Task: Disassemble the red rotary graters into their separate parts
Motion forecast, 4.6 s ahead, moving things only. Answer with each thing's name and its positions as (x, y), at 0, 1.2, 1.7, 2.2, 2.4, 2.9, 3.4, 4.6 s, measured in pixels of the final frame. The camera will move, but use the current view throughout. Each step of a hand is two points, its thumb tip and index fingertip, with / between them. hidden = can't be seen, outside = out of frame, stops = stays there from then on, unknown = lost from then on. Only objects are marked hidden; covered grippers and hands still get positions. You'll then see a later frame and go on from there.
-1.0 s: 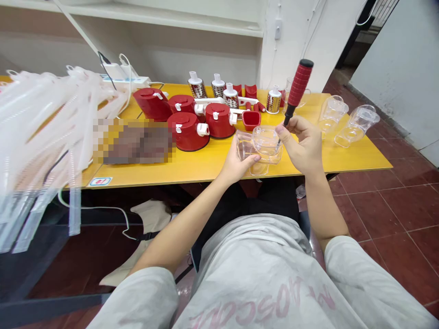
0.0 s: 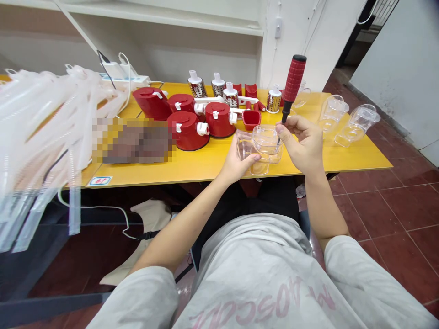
red-handled screwdriver: (289, 98) (292, 97) (292, 97) (296, 99) (293, 97) (295, 96) (301, 98) (302, 96)
right hand: (274, 126)/(277, 128) (276, 128)/(277, 127) (279, 127)/(274, 127) (274, 128)/(276, 121) (275, 129)/(276, 121) (280, 126)/(277, 110) (279, 127)/(275, 116) (284, 127)/(281, 102)

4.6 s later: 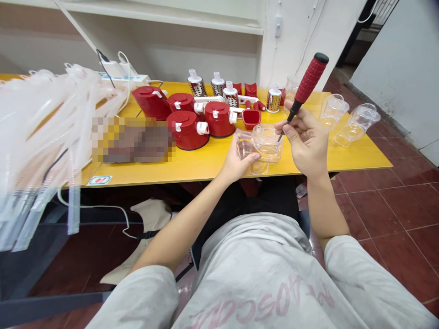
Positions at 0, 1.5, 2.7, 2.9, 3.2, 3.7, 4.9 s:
red-handled screwdriver: (302, 95) (325, 106) (324, 108) (323, 110) (296, 92) (263, 93) (257, 92)
left hand: (259, 155)/(250, 139) (244, 141)/(233, 124) (265, 163)/(243, 126) (259, 156)/(247, 127) (263, 156)/(251, 129) stops
right hand: (284, 126)/(281, 101) (292, 112)/(364, 62) (307, 111)/(358, 72) (308, 112)/(364, 73) (273, 98)/(327, 41) (251, 96)/(261, 43) (244, 79)/(241, 52)

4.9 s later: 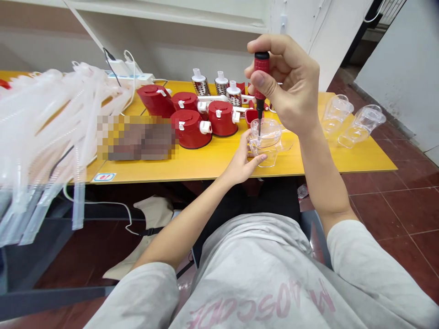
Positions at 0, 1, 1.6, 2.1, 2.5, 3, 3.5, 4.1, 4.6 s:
right hand: (248, 78)/(245, 51) (257, 66)/(248, 45) (248, 74)/(248, 51) (248, 80)/(250, 45) (241, 82)/(256, 66) (250, 77)/(259, 65) (253, 79)/(251, 58) (257, 78)/(243, 55) (260, 68)/(248, 50)

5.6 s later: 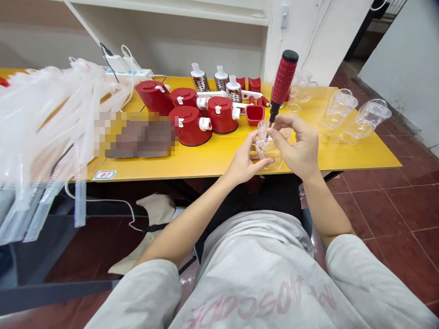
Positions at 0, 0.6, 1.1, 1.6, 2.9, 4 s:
red-handled screwdriver: (278, 97) (280, 94) (269, 93) (281, 95) (280, 93) (280, 91)
right hand: (267, 129)/(269, 122) (268, 130)/(266, 134) (263, 130)/(264, 132) (266, 127)/(267, 134) (264, 125)/(261, 132) (259, 123)/(270, 128)

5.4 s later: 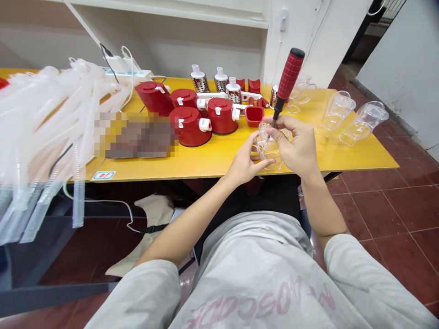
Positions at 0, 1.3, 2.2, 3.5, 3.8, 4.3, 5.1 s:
right hand: (267, 127)/(263, 126) (264, 121)/(266, 111) (263, 120)/(265, 102) (263, 122)/(263, 100) (266, 120)/(264, 94) (267, 116)/(268, 97) (275, 116)/(289, 71)

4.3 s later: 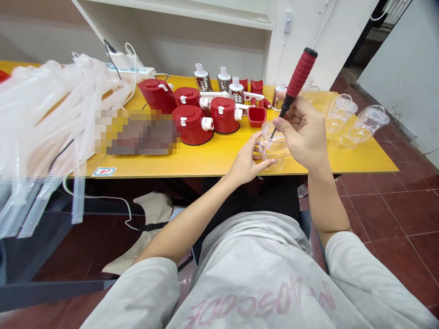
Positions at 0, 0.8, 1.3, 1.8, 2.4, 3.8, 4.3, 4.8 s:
red-handled screwdriver: (291, 93) (293, 89) (300, 91) (300, 102) (308, 98) (322, 98) (319, 95) (313, 92)
right hand: (270, 116)/(272, 98) (279, 117)/(294, 72) (283, 115)/(300, 71) (279, 126)/(286, 83) (288, 122)/(302, 78) (303, 122)/(306, 94) (298, 121)/(297, 96) (293, 123)/(294, 99)

